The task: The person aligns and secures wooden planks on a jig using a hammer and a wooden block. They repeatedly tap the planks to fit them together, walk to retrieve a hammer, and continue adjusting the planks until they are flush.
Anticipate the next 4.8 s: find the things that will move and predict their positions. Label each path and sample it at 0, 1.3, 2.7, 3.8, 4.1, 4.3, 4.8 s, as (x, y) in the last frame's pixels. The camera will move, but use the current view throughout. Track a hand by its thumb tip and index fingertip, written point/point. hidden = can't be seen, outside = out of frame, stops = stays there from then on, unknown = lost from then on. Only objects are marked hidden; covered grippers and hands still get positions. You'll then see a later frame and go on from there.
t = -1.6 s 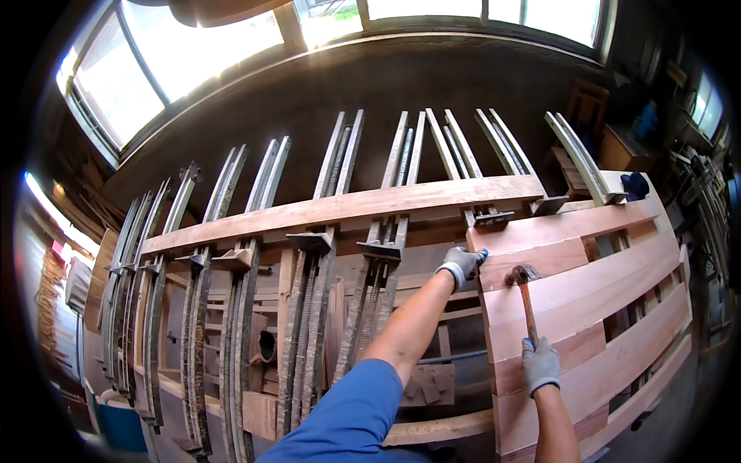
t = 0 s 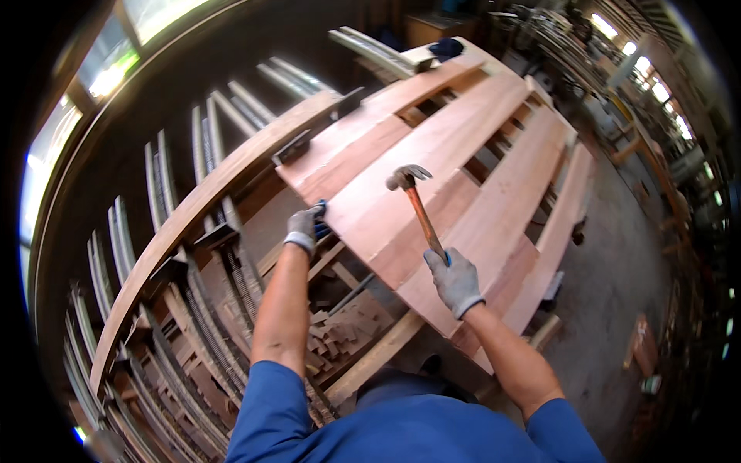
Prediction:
claw hammer with orange handle: (420, 212) (469, 254) stops
wooden clamp-turning bar: (540, 337) (522, 361) (508, 370) (497, 395) (486, 395) (506, 381) (541, 350)
left hand: (324, 202)/(324, 208) (490, 404)/(470, 390) (456, 393)/(454, 385) (513, 396)/(480, 394) (531, 376)/(503, 375) (532, 381)/(515, 375) (553, 375)/(541, 361)
right hand: (433, 254)/(442, 264) (538, 306)/(544, 298) (525, 309)/(521, 315) (486, 335)/(484, 342) (468, 345)/(464, 353) (468, 346)/(464, 355) (534, 304)/(530, 311)

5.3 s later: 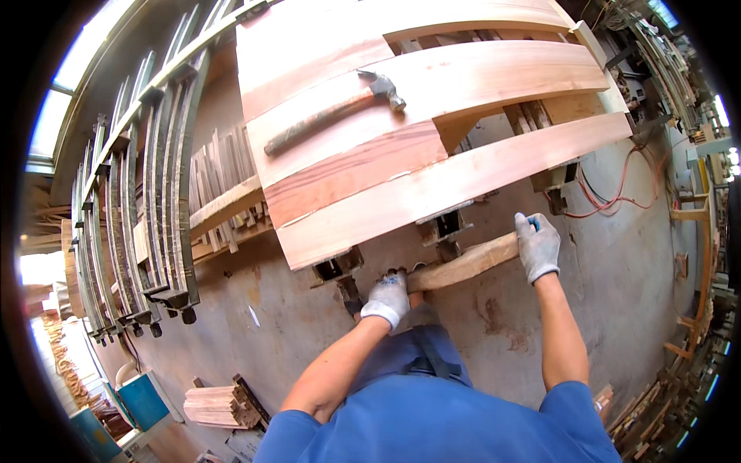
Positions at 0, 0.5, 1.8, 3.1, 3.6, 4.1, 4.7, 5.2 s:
wooden clamp-turning bar: (465, 265) (455, 255) (470, 254) (461, 263) (446, 255) (435, 264) (471, 253) (462, 250)
left hand: (403, 293)/(401, 273) (399, 292)/(399, 263) (375, 243)/(372, 210) (366, 238)/(366, 212) (366, 238)/(366, 212) (365, 239)/(366, 213) (372, 236)/(374, 209) (371, 242)/(370, 212)
right hand: (520, 215)/(528, 229) (503, 204)/(504, 212) (490, 256)/(507, 227) (429, 254)/(433, 251) (510, 241)/(503, 223) (437, 272)/(405, 262) (419, 258)/(427, 243) (484, 253)/(490, 236)

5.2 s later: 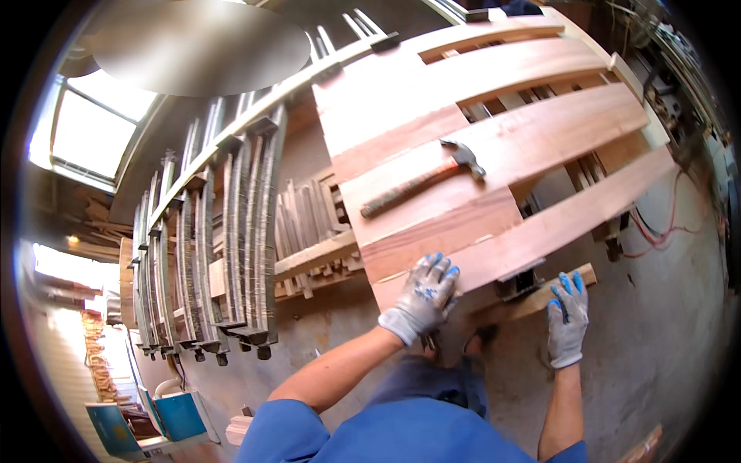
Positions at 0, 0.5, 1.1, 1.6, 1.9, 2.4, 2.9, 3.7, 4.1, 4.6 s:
wooden clamp-turning bar: (533, 301) (506, 318) (507, 310) (508, 320) (514, 327) (531, 310) (536, 306) (545, 299) (530, 297) (518, 300)
left hand: (455, 296)/(455, 270) (453, 295)/(452, 272) (453, 293)/(453, 269) (455, 292)/(454, 270) (463, 297)/(457, 269) (527, 333)/(542, 311) (592, 285)/(602, 272) (501, 334)/(507, 311) (485, 335)/(482, 306) (483, 343)/(481, 314)
right hand: (552, 302)/(557, 287) (490, 323)/(463, 329) (526, 291)/(529, 285) (519, 317)/(488, 306) (528, 308)/(495, 313) (542, 307)/(522, 300) (523, 315)/(527, 303) (571, 254)/(576, 261) (565, 259)/(566, 265) (540, 279)/(540, 276)

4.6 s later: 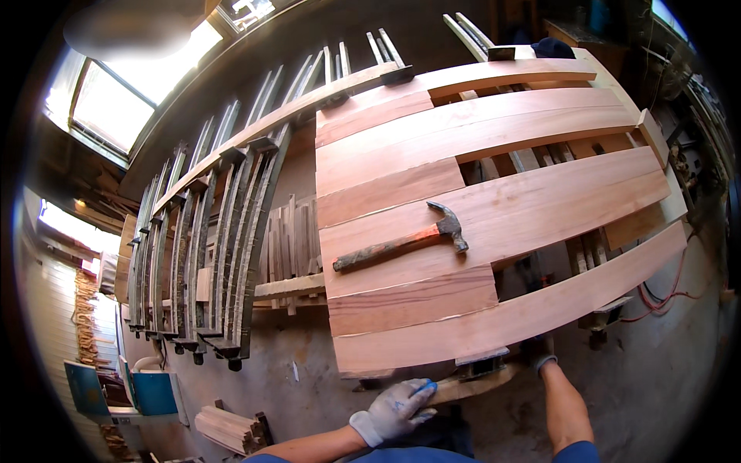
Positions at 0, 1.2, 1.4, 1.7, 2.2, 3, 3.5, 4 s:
claw hammer with orange handle: (402, 244) (402, 244) (402, 244) (402, 244) (402, 244) (402, 244) (403, 248) (427, 271)
wooden clamp-turning bar: (472, 384) (487, 381) (494, 376) (485, 383) (469, 396) stops
left hand: (432, 412)/(435, 387) (454, 410)/(466, 389) (493, 404)/(501, 389) (499, 402)/(506, 375) (365, 368)/(364, 346) (325, 326)/(328, 307) (330, 246)/(331, 226) (381, 167)/(385, 151)
right hand: (519, 343)/(521, 340) (500, 331)/(496, 335) (493, 329)/(489, 331) (498, 330)/(493, 331) (516, 416)/(509, 423) (362, 315)/(397, 299) (375, 252)/(434, 251) (401, 285)/(424, 285)

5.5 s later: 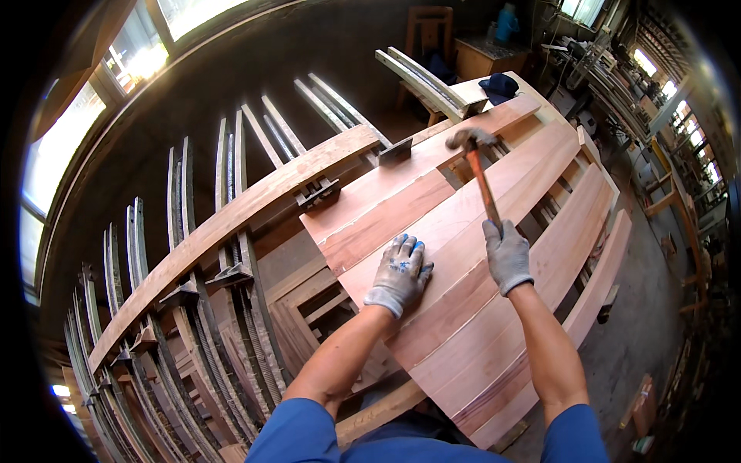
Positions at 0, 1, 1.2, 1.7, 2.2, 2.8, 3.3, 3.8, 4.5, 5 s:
claw hammer with orange handle: (484, 191) (481, 173) (465, 200) (442, 220) (440, 231) (397, 273) (392, 266) (425, 252) (520, 317) (521, 305)
left hand: (431, 266)/(420, 244) (431, 268)/(420, 246) (433, 268)/(422, 246) (432, 265)/(424, 249) (431, 264)/(425, 258) (379, 307)/(377, 299) (374, 305)/(372, 299) (371, 302)/(369, 297) stops
right hand: (486, 224)/(497, 237) (476, 209)/(486, 224) (472, 223)/(486, 235) (454, 251)/(471, 256) (457, 262)/(475, 268) (419, 298)/(437, 297) (415, 298)/(436, 299) (436, 279)/(450, 284) (513, 341)/(519, 349) (516, 330)/(522, 339)

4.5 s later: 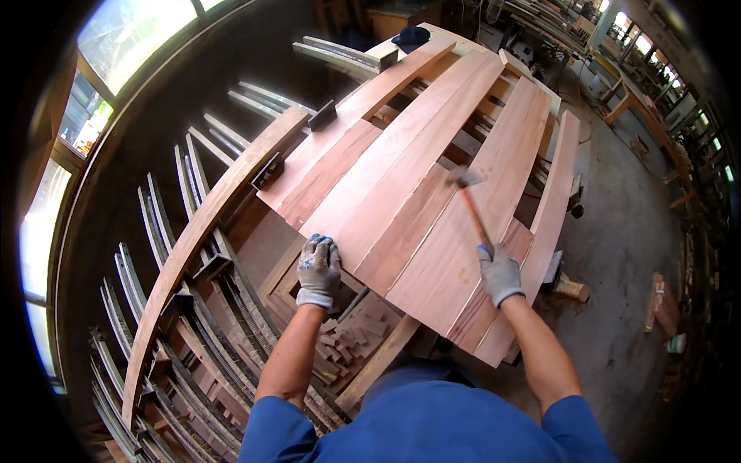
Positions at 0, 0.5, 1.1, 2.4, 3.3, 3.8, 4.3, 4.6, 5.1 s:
claw hammer with orange handle: (476, 220) (473, 210) (473, 249) (448, 249) stops
wooden clamp-turning bar: (570, 288) (570, 288) (570, 288) hidden (550, 281) (550, 285) (546, 293) (542, 292) (570, 254)
left hand: (333, 248)/(330, 243) (331, 247)/(328, 243) (326, 246)/(324, 241) (584, 299)/(583, 280) (578, 285)/(577, 273) (585, 280)/(584, 263) (580, 254)/(576, 249) (575, 243)/(570, 243) (586, 273)/(579, 257)
right hand: (479, 245)/(491, 254) (478, 235)/(491, 245) (449, 284)/(467, 272) (566, 280)/(557, 277) (509, 284)/(503, 290) (501, 290)/(495, 296) (514, 299)/(509, 307) (513, 289)/(509, 298) (572, 222)/(563, 226)

